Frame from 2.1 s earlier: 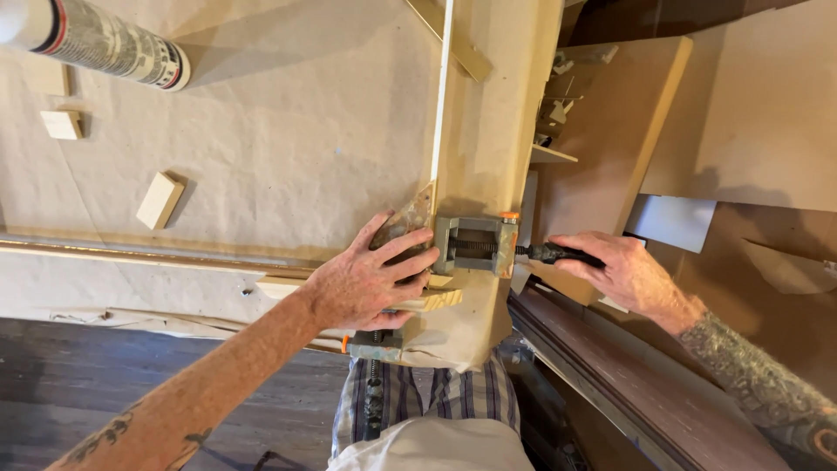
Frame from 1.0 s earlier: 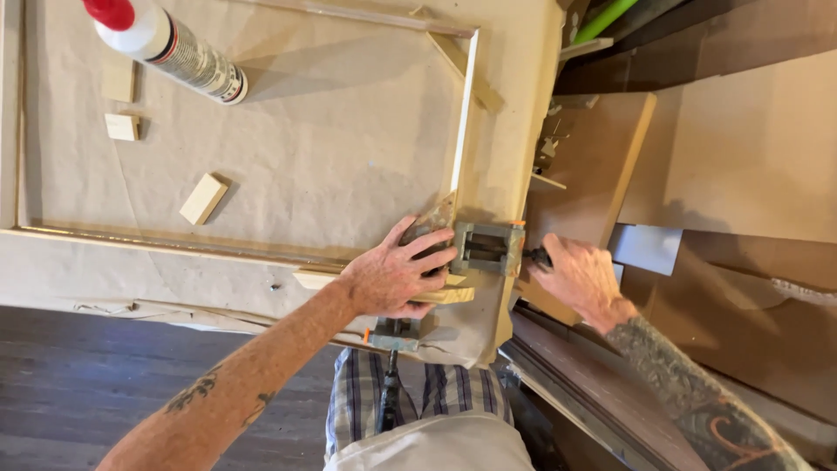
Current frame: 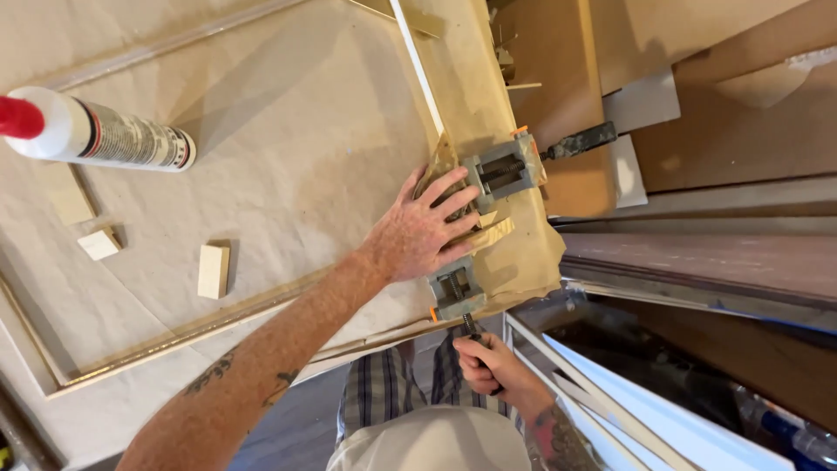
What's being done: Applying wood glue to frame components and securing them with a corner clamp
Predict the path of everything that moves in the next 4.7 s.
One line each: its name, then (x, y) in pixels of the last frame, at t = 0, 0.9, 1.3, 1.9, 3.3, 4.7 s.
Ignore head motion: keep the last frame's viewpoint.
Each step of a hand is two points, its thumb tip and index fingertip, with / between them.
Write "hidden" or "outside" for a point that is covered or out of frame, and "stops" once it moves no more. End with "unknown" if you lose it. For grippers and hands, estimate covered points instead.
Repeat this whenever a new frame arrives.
long mitered pine spacer strip: (481, 238) (481, 238) (481, 238) (425, 264) (401, 271) (404, 272)
left hand: (475, 245)/(470, 221) (474, 241)/(470, 217) (473, 242)/(470, 217) (363, 271)/(371, 261) (366, 274)/(379, 267) (370, 271)/(381, 266)
right hand: (454, 342)/(480, 364) (506, 353)/(470, 361) (486, 364)/(515, 324) (428, 283)/(495, 232) (437, 276)/(464, 243) (435, 279)/(461, 244)

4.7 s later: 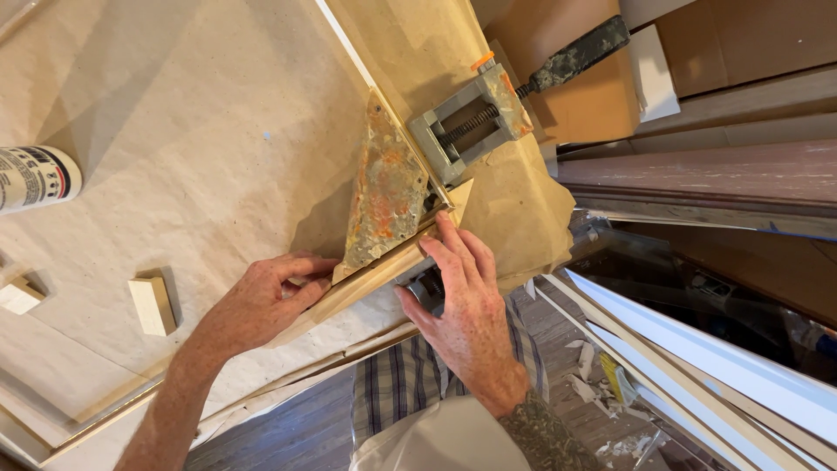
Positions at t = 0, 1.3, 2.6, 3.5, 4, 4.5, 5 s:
long mitered pine spacer strip: (360, 287) (429, 248) hidden hidden hidden hidden hidden
left hand: (327, 282)/(343, 269) (426, 249)/(456, 207) (429, 251)/(448, 207) (429, 249)/(448, 210) (417, 261)/(458, 212) (425, 253)/(445, 215) (417, 270)/(451, 214)
right hand: (402, 286)/(423, 243) (405, 288)/(433, 233) (404, 284)/(438, 240) (406, 286)/(438, 237) (491, 248)/(480, 230) (475, 231)/(467, 198) (495, 235)/(470, 211)

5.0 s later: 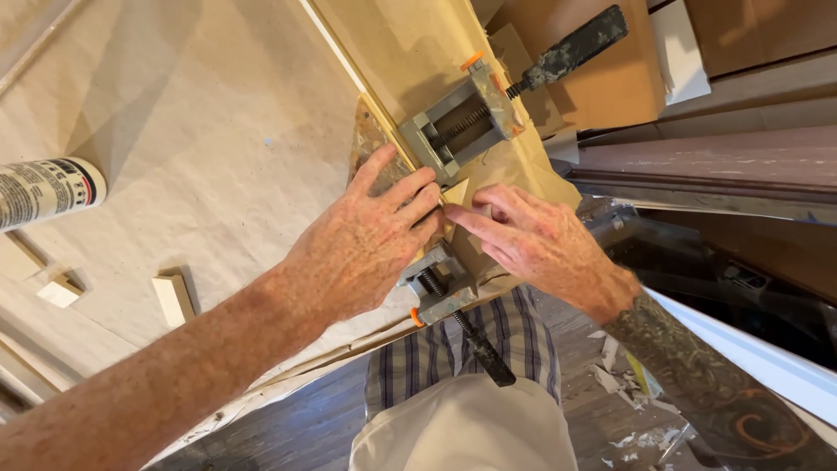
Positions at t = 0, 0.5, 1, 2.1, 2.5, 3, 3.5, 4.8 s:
L-shaped gold frame half with shiny short side: (333, 46) (333, 46) outside (335, 28) (335, 28) (335, 28) (335, 28) (360, 46)
left hand: (401, 267)/(434, 211) (395, 264)/(442, 209) (400, 245)/(413, 219) (395, 251)/(416, 224) (390, 260)/(415, 221) (395, 268)/(413, 236) (387, 256)/(400, 244) (416, 255)/(420, 223)
right hand: (484, 231)/(453, 208) (467, 217)/(479, 199) (436, 213)/(455, 187) (474, 241)/(493, 225) (500, 218)/(495, 261) outside outside (456, 214)/(478, 222)

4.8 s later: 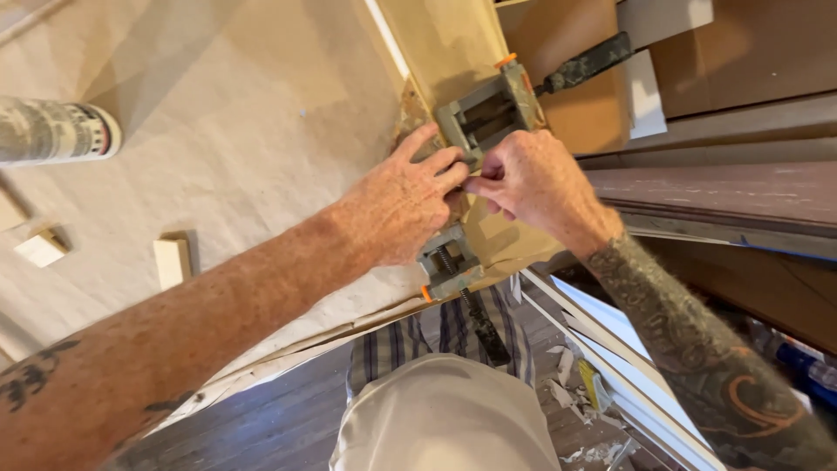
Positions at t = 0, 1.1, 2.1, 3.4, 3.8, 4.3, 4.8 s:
L-shaped gold frame half with shiny short side: (388, 39) outside (352, 3) outside outside outside outside
left hand: (427, 232)/(432, 204) (428, 252)/(444, 230) (428, 262)/(449, 219) (419, 229)/(426, 207) (417, 234)/(432, 203) (431, 245)/(447, 202) outside
right hand: (468, 195)/(487, 205) outside (463, 204)/(465, 191) (456, 197)/(470, 186) (450, 196)/(462, 181) (459, 191)/(474, 177) (439, 199)/(448, 194)

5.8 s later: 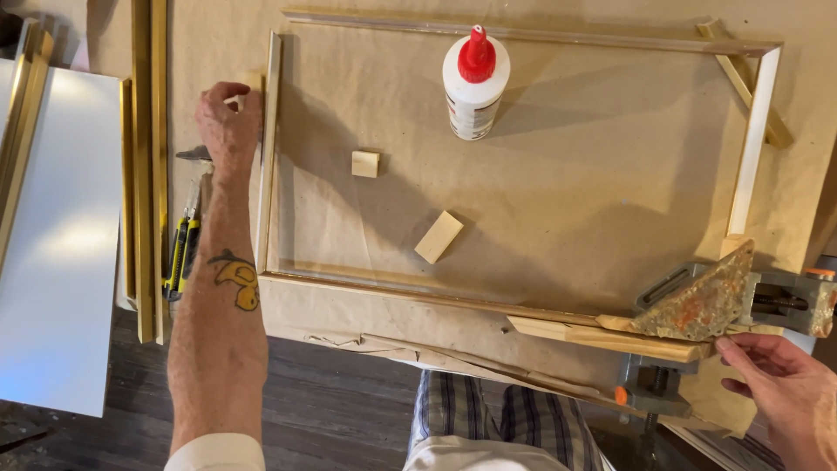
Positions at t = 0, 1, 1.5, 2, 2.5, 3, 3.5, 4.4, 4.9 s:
flat thin wooden shim: (260, 105) (277, 97) (280, 96) hidden hidden hidden hidden hidden hidden
L-shaped gold frame half with shiny short side: (753, 141) (751, 141) (754, 143) (761, 162) (771, 192) (763, 206) (769, 210) (796, 217) (798, 220)
left hand: (248, 91)/(247, 90) (258, 95)/(255, 90) (241, 74)/(231, 75) (653, 331)/(649, 316) (584, 317)/(586, 310) (581, 317)/(584, 314) (582, 319)/(588, 317) (571, 319)/(577, 313) (557, 315)/(558, 310)
right hand: (718, 339)/(726, 341) (715, 344)/(723, 341) (715, 343)/(721, 340) (715, 344)/(727, 341) (733, 338)/(742, 341) (722, 358)/(719, 351) (725, 345)/(730, 340) (728, 371)/(759, 348) (752, 374)/(784, 361)

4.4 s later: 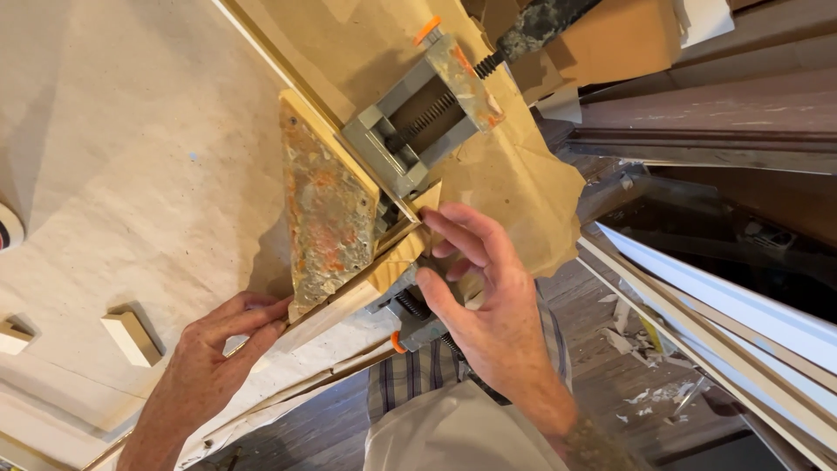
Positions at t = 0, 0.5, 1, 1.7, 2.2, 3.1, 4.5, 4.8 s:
long mitered pine spacer strip: (347, 300) (347, 300) (347, 300) (347, 300) (347, 300) (347, 300) (324, 316) (329, 311)
L-shaped gold frame half: (111, 449) hidden hidden (107, 457) (139, 424) (149, 412) (139, 426) (135, 424)
right hand: (423, 275)/(442, 213) (454, 252)/(483, 200) (437, 243)/(452, 224) (432, 245)/(454, 230) (409, 219)/(432, 204) (513, 266)/(506, 284) (373, 284)/(343, 287) (378, 292)/(355, 278)

